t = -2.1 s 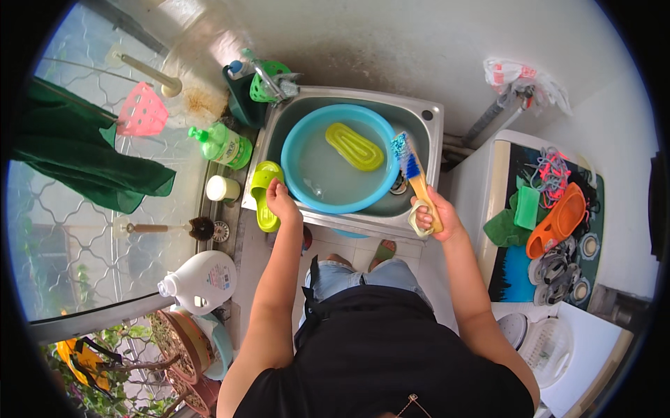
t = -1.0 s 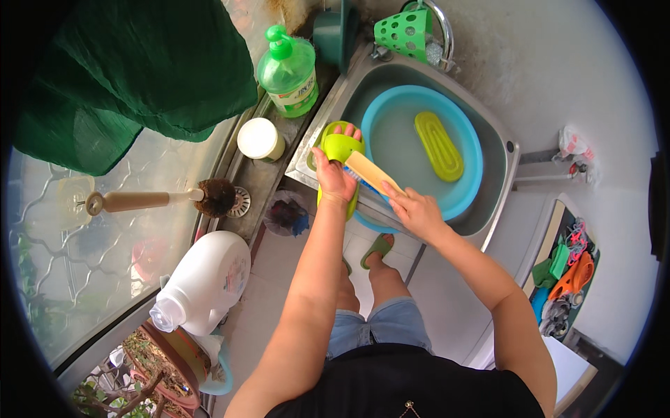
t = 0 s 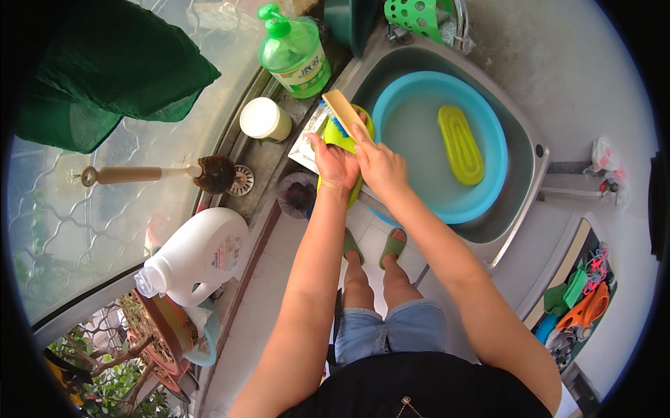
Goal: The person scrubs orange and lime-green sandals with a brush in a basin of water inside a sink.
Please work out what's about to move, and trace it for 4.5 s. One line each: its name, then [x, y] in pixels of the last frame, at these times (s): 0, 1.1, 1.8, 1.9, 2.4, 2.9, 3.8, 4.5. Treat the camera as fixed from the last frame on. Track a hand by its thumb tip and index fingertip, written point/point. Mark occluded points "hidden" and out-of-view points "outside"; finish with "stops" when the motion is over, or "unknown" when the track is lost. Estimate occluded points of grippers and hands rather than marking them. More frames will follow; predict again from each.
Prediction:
lime-green sandal: [343, 149] [342, 151] [346, 153] [341, 153] [340, 152] [341, 152] [342, 157] [326, 170]
wooden scrub brush with blue bristles: [349, 119] [378, 131] [338, 124] [342, 127] [368, 150] [360, 134] [394, 150] [379, 178]
left hand: [303, 134]/[341, 109] [305, 128]/[339, 110] [304, 132]/[347, 110] [303, 133]/[345, 110] [302, 136]/[342, 111] [307, 133]/[346, 111] [342, 124]/[352, 123] [339, 136]/[331, 165]
right hand: [360, 156]/[358, 132] [367, 168]/[377, 151] [358, 157]/[350, 134] [368, 155]/[355, 135] [386, 169]/[371, 150] [374, 167]/[370, 141] [399, 179]/[401, 160] [385, 212]/[386, 188]

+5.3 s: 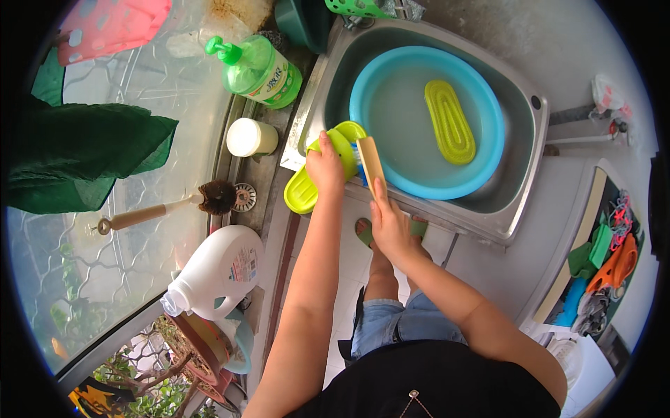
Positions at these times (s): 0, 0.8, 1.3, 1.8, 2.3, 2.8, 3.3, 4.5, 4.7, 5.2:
lime-green sandal: [326, 166] [330, 165] [333, 168] [338, 170] stops
wooden scrub brush with blue bristles: [372, 170] [401, 165] [390, 155] [352, 144] [325, 148] [345, 152] [388, 162] [365, 161] [387, 172] [370, 146]
left hand: [321, 129]/[330, 151] [343, 146]/[331, 165] [347, 160]/[340, 168] [356, 165]/[352, 170] [357, 179]/[354, 176] [360, 179]/[351, 179] [365, 181]/[355, 181] [359, 187]/[352, 180] [363, 180]/[346, 184] [362, 172]/[346, 178]
right hand: [371, 202]/[377, 177] [408, 182]/[403, 164] [412, 180]/[402, 161] [385, 165]/[372, 153] [361, 164]/[345, 153] [380, 166]/[361, 156] [411, 177]/[395, 164] [388, 193]/[379, 170] [404, 206]/[399, 182] [386, 178]/[380, 156]

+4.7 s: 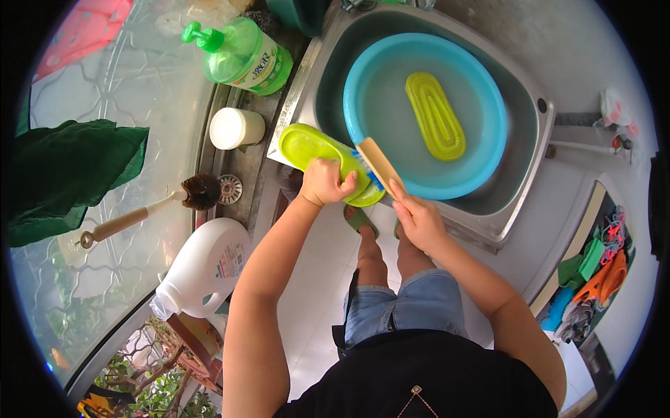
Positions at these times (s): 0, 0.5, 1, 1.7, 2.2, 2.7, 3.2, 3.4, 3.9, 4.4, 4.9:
lime-green sandal: [331, 164] [331, 163] [335, 153] [339, 153] [337, 153] [341, 158] [350, 165] stops
wooden scrub brush with blue bristles: [381, 169] [364, 140] [373, 179] [351, 103] [352, 100] [388, 84] [400, 121] [416, 169] [407, 155] [388, 128] [383, 112]
left hand: [355, 174]/[337, 178] [354, 166]/[337, 171] [353, 147]/[325, 127] [335, 153]/[332, 126] [335, 156]/[337, 129] [332, 168]/[348, 143] [381, 164]/[363, 116] [381, 164]/[362, 118] [380, 164]/[363, 125] [381, 160]/[362, 125] [383, 163]/[375, 125]
right hand: [397, 205]/[393, 180] [380, 175]/[374, 151] [376, 214]/[382, 187] [355, 131]/[356, 113] [358, 130]/[358, 114] [369, 125]/[393, 91] [392, 151]/[406, 129] [420, 201]/[421, 180] [418, 186]/[414, 165] [400, 158]/[393, 137] [386, 143]/[392, 118]

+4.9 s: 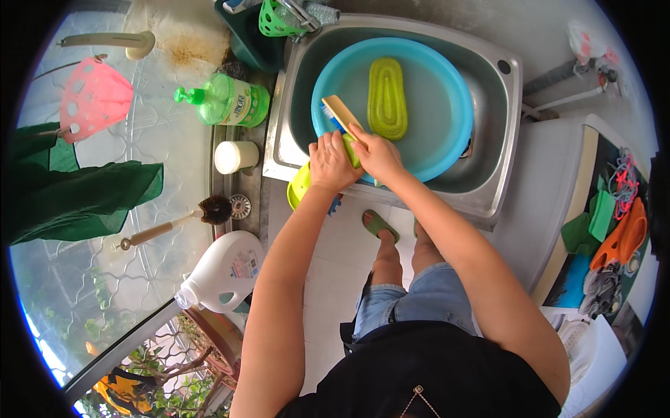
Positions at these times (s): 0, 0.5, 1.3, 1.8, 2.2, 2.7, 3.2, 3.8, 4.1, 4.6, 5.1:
lime-green sandal: [325, 172] [322, 160] [317, 165] [321, 162] [320, 164] [319, 163] [320, 159] [323, 157] [326, 156] stops
wooden scrub brush with blue bristles: [344, 119] [362, 131] [373, 160] [354, 147] [369, 151] [348, 156] [330, 165] [336, 153] [337, 146] [330, 147] [332, 152]
left hand: [358, 163]/[341, 132] [314, 150]/[294, 134] [310, 153]/[296, 140] [312, 157]/[302, 137] [310, 158]/[301, 137] [314, 155]/[304, 137] [311, 179]/[309, 136] [314, 177]/[314, 137] [317, 169]/[317, 130] [320, 160]/[315, 125] [319, 157]/[317, 127]
right hand: [353, 145]/[356, 122] [356, 164]/[372, 134] [394, 179]/[382, 163] [374, 162]/[364, 150] [392, 166]/[381, 154] [378, 180]/[365, 161] [342, 178]/[327, 167] [350, 166]/[332, 152] [344, 161]/[328, 147] [336, 159]/[321, 146] [344, 163]/[327, 151]

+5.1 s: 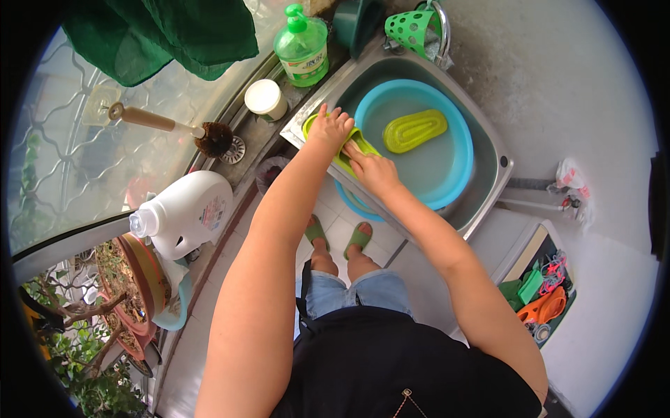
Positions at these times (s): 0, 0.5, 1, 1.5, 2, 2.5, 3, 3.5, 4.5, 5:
lime-green sandal: [342, 146] [343, 146] [341, 148] [345, 146] [341, 147] [344, 146] [344, 145] [343, 144] [354, 141] [377, 130]
wooden scrub brush with blue bristles: [353, 149] [353, 155] [361, 150] [363, 159] [383, 169] [390, 176] [385, 179] [380, 168] [370, 115] [390, 86]
left hand: [332, 147]/[347, 122] [328, 153]/[349, 122] [332, 144]/[347, 122] [342, 139]/[350, 121] [329, 148]/[347, 120] [330, 146]/[347, 121] [329, 145]/[348, 120] [329, 142]/[349, 118] [322, 140]/[306, 115] [364, 100]/[396, 117]
right hand: [357, 164]/[349, 147] [356, 169]/[346, 149] [367, 166]/[358, 149] [377, 183]/[367, 164] [399, 195]/[392, 177] [400, 199]/[394, 179] [398, 206]/[393, 187] [390, 193]/[386, 174] [347, 135]/[373, 120] [401, 123]/[408, 86]

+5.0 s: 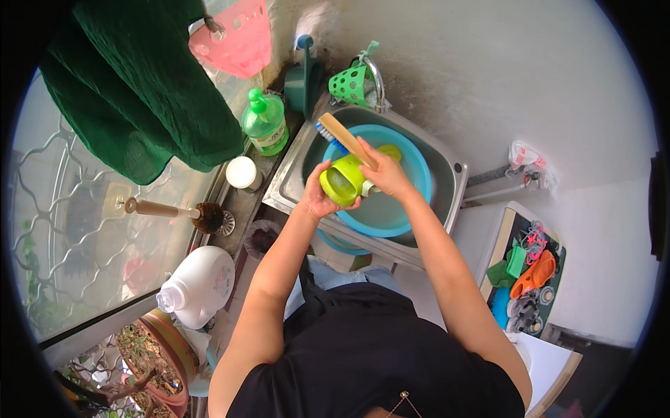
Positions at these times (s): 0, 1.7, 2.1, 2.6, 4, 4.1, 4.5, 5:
lime-green sandal: [344, 180] [372, 166] [368, 168] [374, 166] [419, 175] [409, 187] [379, 171] [395, 178]
wooden scrub brush with blue bristles: [347, 141] [388, 180] [416, 185] [412, 187] [449, 151] [436, 152] [402, 178] [416, 157]
left hand: [328, 158]/[357, 165] [363, 162]/[378, 158] [353, 161]/[371, 158] [369, 178]/[380, 165] [405, 214]/[404, 174] [409, 199]/[396, 172] [387, 170]/[380, 149] [399, 177]/[392, 161]
right hand: [362, 169]/[360, 137] [404, 208]/[398, 191] [424, 218]/[424, 201] [418, 215]/[419, 197] [436, 167]/[446, 151] [423, 178]/[434, 156] [407, 210]/[413, 184] [413, 186]/[419, 164]

